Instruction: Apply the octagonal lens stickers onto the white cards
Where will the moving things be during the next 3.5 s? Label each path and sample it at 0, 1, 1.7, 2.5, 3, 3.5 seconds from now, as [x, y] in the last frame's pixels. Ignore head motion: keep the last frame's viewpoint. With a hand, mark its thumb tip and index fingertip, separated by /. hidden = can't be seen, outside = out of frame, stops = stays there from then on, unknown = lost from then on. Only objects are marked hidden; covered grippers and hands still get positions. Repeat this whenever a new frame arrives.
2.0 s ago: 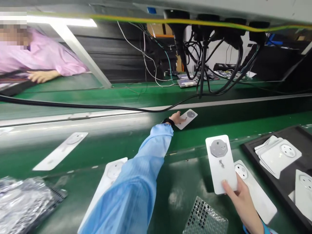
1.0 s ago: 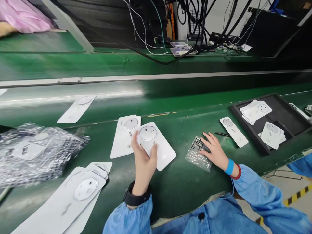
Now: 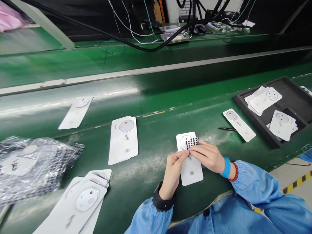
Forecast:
white card with grey octagon: [190, 160] [191, 167] [190, 171] [192, 163] [192, 163] [174, 161]
clear sheet of small black stickers: [194, 146] [205, 153] [208, 157] [199, 150] [192, 156] [200, 156]
left hand: [191, 151]/[195, 156] [194, 162]/[192, 152] [194, 162]/[192, 156] [193, 154]/[195, 155] [194, 152]/[197, 158] [177, 152]/[173, 146]
right hand: [195, 154]/[189, 155] [196, 157]/[188, 157] [204, 168]/[189, 161] [202, 152]/[197, 142] [199, 154]/[193, 156] [201, 148]/[199, 152]

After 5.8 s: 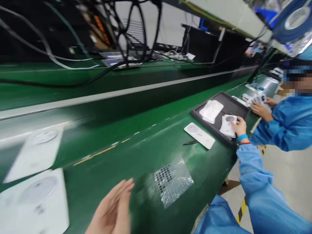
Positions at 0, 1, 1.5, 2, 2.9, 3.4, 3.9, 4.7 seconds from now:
white card with grey octagon: [37, 153] [37, 153] [37, 153] [37, 153] [148, 172] [159, 185] [158, 198] hidden
clear sheet of small black stickers: [174, 183] [171, 183] [169, 178] [168, 182] [168, 185] hidden hidden [169, 174]
right hand: [231, 117]/[235, 116] [165, 183]/[161, 185] unknown

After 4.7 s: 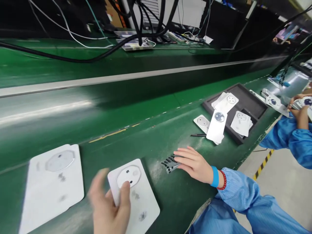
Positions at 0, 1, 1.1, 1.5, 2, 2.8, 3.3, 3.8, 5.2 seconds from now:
white card with grey octagon: hidden [162, 191] [162, 191] [141, 191] [153, 210] [148, 214] [170, 183] [220, 167] [242, 125]
white card with dark blue octagon: [217, 125] [217, 125] [217, 125] [217, 125] [217, 125] [217, 125] [217, 125] [217, 125] [177, 161]
clear sheet of small black stickers: [172, 163] [166, 175] [162, 173] [166, 174] [170, 166] [175, 156] [175, 156] [174, 168] [190, 164]
right hand: [176, 168]/[172, 162] [163, 175]/[162, 178] [161, 176]/[162, 178] [168, 169]/[168, 172] [160, 184]/[153, 191] [167, 190]/[165, 160] [160, 199]/[163, 166] [219, 168]/[214, 155] [229, 144]/[226, 144]

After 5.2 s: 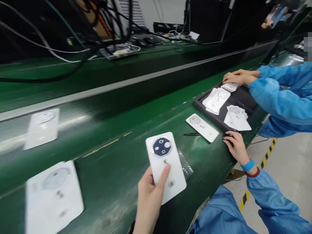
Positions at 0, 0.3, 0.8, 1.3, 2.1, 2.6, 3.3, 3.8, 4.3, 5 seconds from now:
white card with dark blue octagon: [166, 166] [164, 179] [167, 197] [146, 220] [147, 217] [150, 226] [147, 230] outside [135, 197] [125, 188]
left hand: [170, 164]/[166, 164] [167, 177]/[168, 175] [169, 196]/[160, 183] [131, 208]/[145, 188] [138, 212]/[156, 210] [136, 213]/[153, 206] [134, 214]/[148, 217] [136, 213]/[148, 210] [108, 199]/[122, 190] [112, 177]/[132, 155]
right hand: [224, 140]/[222, 140] [225, 139]/[224, 139] [200, 160]/[197, 163] [148, 194]/[148, 199] [146, 203]/[120, 217] [140, 199]/[131, 207] [136, 207]/[132, 207] [137, 205]/[117, 216] [145, 198]/[138, 186] [155, 180]/[125, 190]

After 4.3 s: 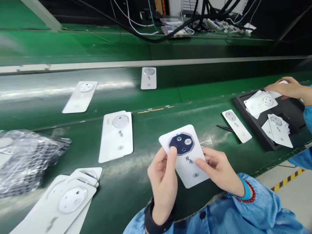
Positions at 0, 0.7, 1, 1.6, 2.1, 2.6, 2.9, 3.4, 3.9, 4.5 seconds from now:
white card with dark blue octagon: [186, 156] [178, 146] [192, 144] [193, 139] [193, 150] [163, 153] [189, 160] [189, 160] [189, 160] [193, 165]
clear sheet of small black stickers: [205, 155] [205, 155] [205, 155] [205, 155] [201, 155] [197, 156] [197, 148] [195, 151] [191, 150] [208, 141]
left hand: [175, 147]/[180, 146] [165, 134]/[178, 124] [168, 135]/[181, 129] [180, 137]/[187, 141] [181, 138]/[183, 137] [158, 142]/[161, 140] [188, 148]/[186, 146] [193, 145]/[195, 149] [188, 144]/[189, 147] [193, 158]/[192, 151]
right hand: [195, 160]/[187, 149] [202, 151]/[187, 146] [197, 146]/[193, 142] [181, 154]/[177, 157] [199, 138]/[195, 141] [194, 150]/[192, 142] [198, 143]/[194, 142] [194, 147]/[191, 149] [195, 146]/[192, 152] [199, 150]/[196, 154]

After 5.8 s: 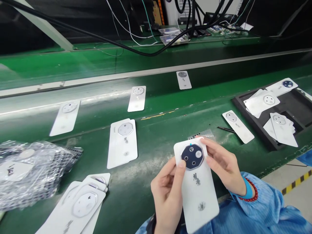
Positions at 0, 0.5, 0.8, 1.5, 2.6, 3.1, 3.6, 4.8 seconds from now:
white card with dark blue octagon: [196, 183] [196, 183] [193, 162] [184, 156] [293, 129] [286, 129] stops
clear sheet of small black stickers: [201, 135] [201, 135] [201, 135] [201, 135] [201, 135] [201, 135] [201, 135] [198, 146]
white card with grey octagon: [184, 80] [184, 80] [184, 80] [184, 80] [184, 80] [194, 66] [189, 66] [169, 161]
white card with grey octagon: [137, 98] [137, 98] [137, 98] [137, 98] [137, 98] [137, 98] [155, 91] [109, 149]
left hand: [185, 161]/[188, 154] [186, 162]/[186, 165] [182, 148]/[185, 150] [174, 138]/[188, 130] [191, 140]/[190, 138] [168, 122]/[167, 119] [162, 91]/[156, 91] [173, 151]/[176, 151]
right hand: [207, 158]/[201, 141] [206, 166]/[204, 142] [201, 166]/[194, 154] [209, 159]/[194, 154] [289, 127]/[290, 126] [199, 82]/[203, 79] [200, 74]/[201, 74] [196, 148]/[194, 148]

